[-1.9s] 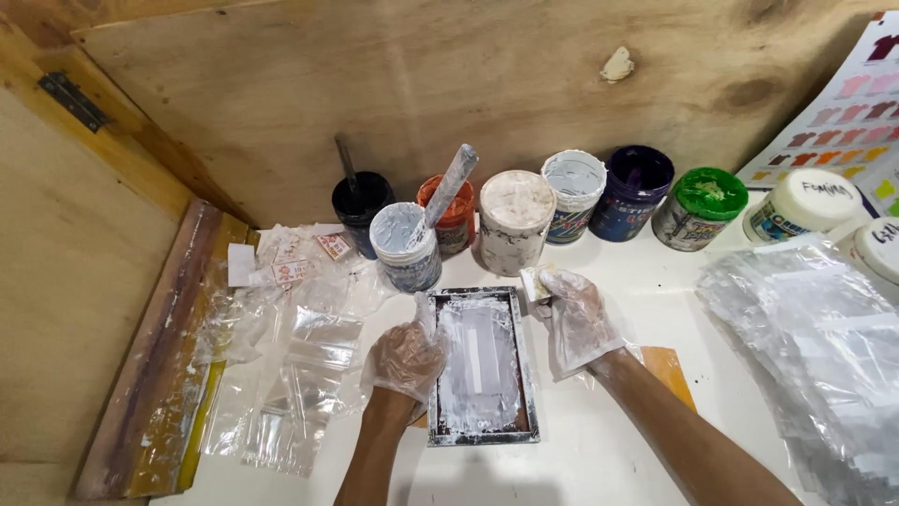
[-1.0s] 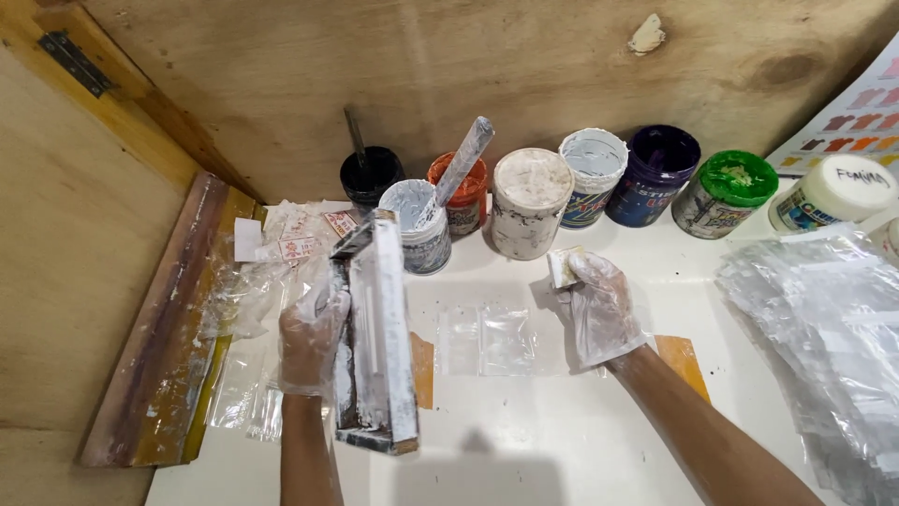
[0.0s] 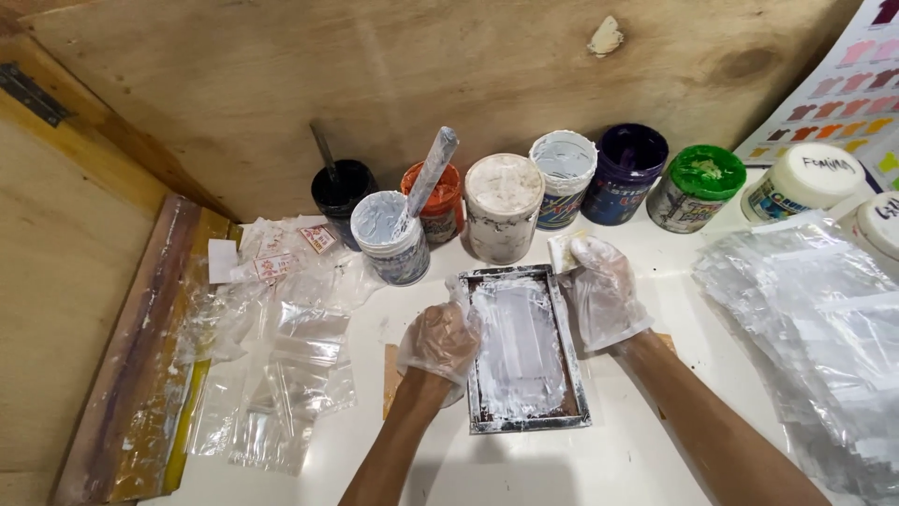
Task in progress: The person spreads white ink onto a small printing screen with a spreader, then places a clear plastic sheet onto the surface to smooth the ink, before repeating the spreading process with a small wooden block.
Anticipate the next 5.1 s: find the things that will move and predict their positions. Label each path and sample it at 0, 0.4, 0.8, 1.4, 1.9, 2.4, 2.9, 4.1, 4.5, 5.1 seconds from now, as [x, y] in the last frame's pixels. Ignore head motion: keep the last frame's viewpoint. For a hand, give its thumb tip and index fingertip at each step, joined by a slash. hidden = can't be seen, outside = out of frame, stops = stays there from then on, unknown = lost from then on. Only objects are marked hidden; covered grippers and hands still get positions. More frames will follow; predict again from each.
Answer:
small wooden squeegee block: [562, 254] [552, 264] [504, 299] [516, 300] [519, 313] [513, 348] [530, 359] [519, 367] [549, 318] [534, 281]
left hand: [463, 323]/[456, 311] [481, 332]/[464, 328] [479, 331]/[464, 330] [471, 321]/[450, 284] [480, 319]/[464, 287] [470, 327]/[461, 305] [470, 322]/[460, 286] [477, 323]/[466, 292] [474, 324]/[460, 289] [444, 329]/[427, 304]
right hand: [580, 253]/[581, 251] [555, 250]/[557, 273] [492, 302]/[496, 301] [522, 303]/[526, 287] [518, 335]/[511, 325] [525, 370]/[506, 358] [551, 360]/[525, 359] [539, 343]/[512, 352] [521, 324]/[533, 319] [531, 284]/[547, 246]

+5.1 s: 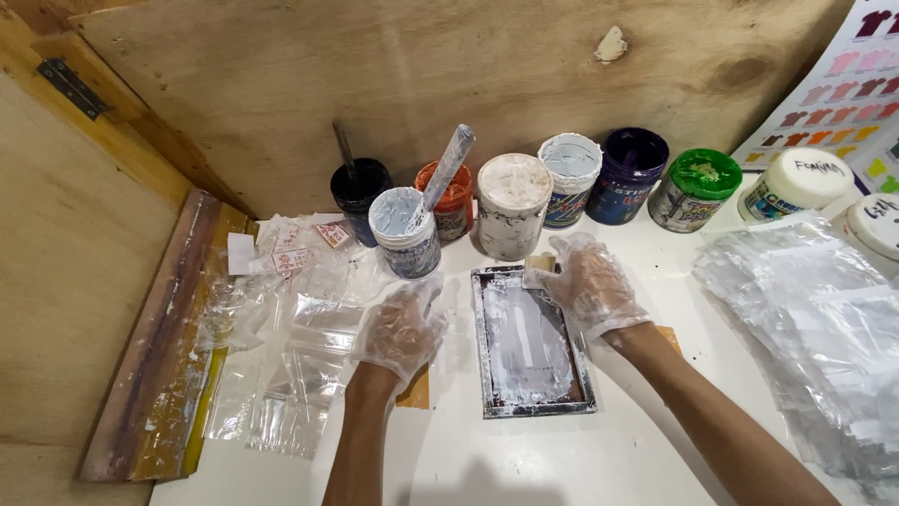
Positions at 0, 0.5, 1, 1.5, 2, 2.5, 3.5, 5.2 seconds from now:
small ink-stained printing screen: [531, 340] [531, 337] [627, 309] [610, 324] [589, 337] [587, 341] stops
small wooden squeegee block: [539, 270] [538, 271] [630, 237] [616, 250] [594, 266] [591, 270] [594, 277] [587, 374]
left hand: [454, 314]/[438, 291] [461, 340]/[442, 282] [457, 336]/[441, 280] [457, 337]/[441, 279] [459, 335]/[444, 279] [457, 338]/[445, 279] [489, 318]/[500, 288] [563, 389]/[546, 315]
right hand: [537, 272]/[551, 238] [558, 302]/[575, 301] [644, 274]/[648, 266] [622, 275]/[627, 275] [606, 296]/[634, 289] [600, 297]/[628, 296] [604, 285]/[600, 263] [599, 376]/[595, 391]

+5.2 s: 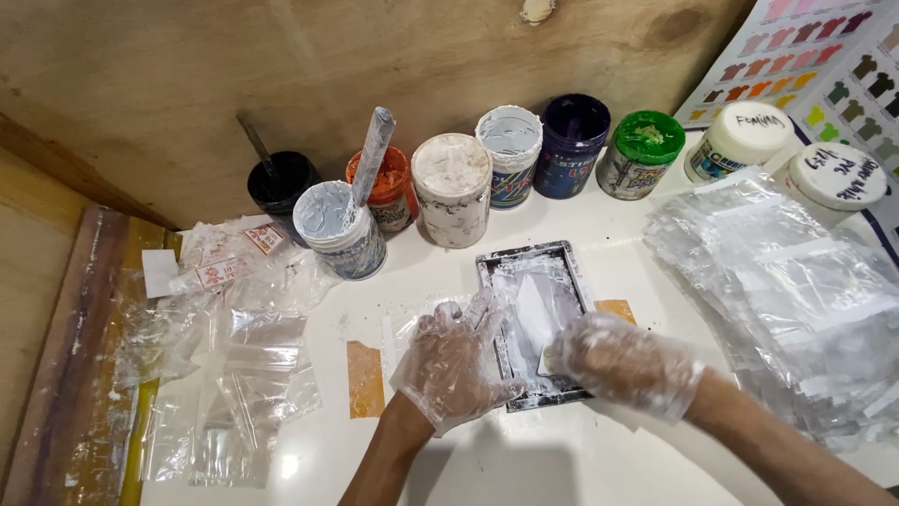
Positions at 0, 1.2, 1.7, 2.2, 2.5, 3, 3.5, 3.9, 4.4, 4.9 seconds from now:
small ink-stained printing screen: [541, 325] [542, 327] [545, 325] [540, 326] [544, 326] [546, 329] [549, 328] [550, 326] [619, 241] [525, 412]
small wooden squeegee block: [549, 361] [559, 366] [522, 283] [543, 365] [543, 263] [546, 255] [546, 255] [546, 255] [624, 152] [455, 334]
left hand: [524, 385]/[501, 307] [526, 385]/[503, 306] [523, 385]/[503, 303] [524, 383]/[501, 304] [523, 388]/[500, 302] [512, 368]/[474, 284] [463, 353]/[443, 283] [464, 356]/[444, 292] [459, 354]/[445, 286] [372, 299]/[367, 267]
right hand: [561, 363]/[558, 378] [595, 358]/[582, 357] [547, 276]/[545, 280] [569, 362]/[556, 363] [566, 257]/[557, 257] [571, 252]/[577, 230] [571, 293]/[592, 305] [565, 293]/[597, 297] [659, 204]/[668, 198] [498, 328]/[526, 328]

